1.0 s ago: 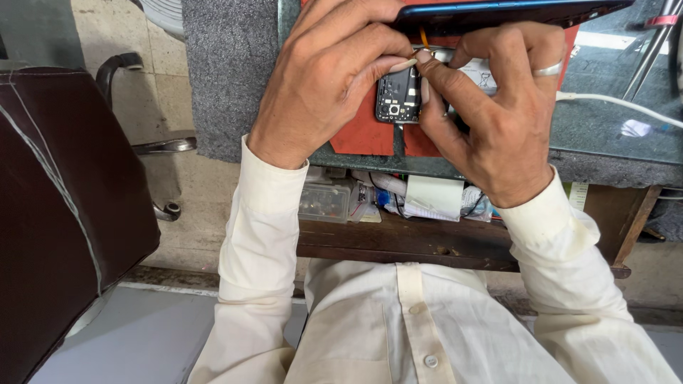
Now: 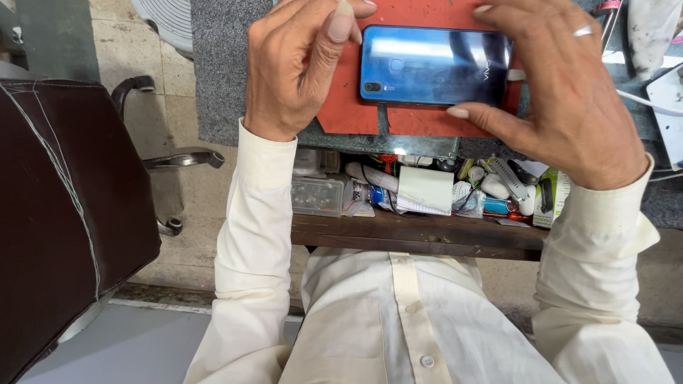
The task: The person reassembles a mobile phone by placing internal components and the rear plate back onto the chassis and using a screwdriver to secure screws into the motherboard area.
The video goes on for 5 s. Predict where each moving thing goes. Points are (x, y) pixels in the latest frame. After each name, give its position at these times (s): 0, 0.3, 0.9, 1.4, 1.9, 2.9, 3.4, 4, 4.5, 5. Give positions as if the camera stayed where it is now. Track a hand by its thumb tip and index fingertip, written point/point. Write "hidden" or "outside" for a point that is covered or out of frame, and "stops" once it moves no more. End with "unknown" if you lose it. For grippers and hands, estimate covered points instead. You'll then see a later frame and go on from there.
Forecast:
blue Vivo smartphone: (435, 66) (433, 64) (433, 67) (428, 66) (427, 67) (426, 70) (441, 63) (457, 70) (457, 74) (501, 56)
white charging cable: (640, 100) (640, 100) (640, 100) (640, 100) (640, 100) (640, 100) (640, 100) (658, 115) (665, 110) (665, 110)
left hand: (340, 31)/(365, 5) (371, 76)/(361, 41) (377, 113)/(370, 28) (371, 120)/(371, 23) (368, 117)/(373, 29) (359, 72)/(366, 46) (409, 110)/(418, 26) (434, 112)/(461, 24) (450, 121)/(477, 35) (485, 72)/(513, 29)
right hand: (460, 111)/(488, 24) (453, 117)/(466, 25) (454, 117)/(462, 30) (452, 114)/(462, 33) (457, 115)/(463, 39) (449, 115)/(457, 40) (472, 123)/(498, 26) (543, 90)/(533, 72) (563, 90)/(547, 54) (557, 67)/(572, 39)

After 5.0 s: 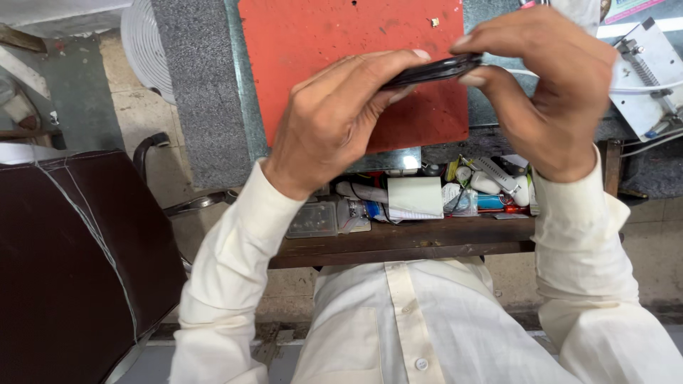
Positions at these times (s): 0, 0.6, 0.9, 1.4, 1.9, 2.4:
blue Vivo smartphone: (414, 74) (389, 117) (391, 120) (366, 88) (363, 95) (397, 83)
left hand: (404, 90)/(412, 52) (382, 134)/(383, 96) (381, 138)/(379, 103) (318, 106)/(329, 83) (345, 105)/(343, 88) (368, 99)/(366, 73)
right hand: (472, 73)/(471, 49) (425, 110)/(422, 94) (425, 110)/(414, 97) (423, 88)/(391, 63) (407, 89)/(373, 79) (438, 89)/(443, 63)

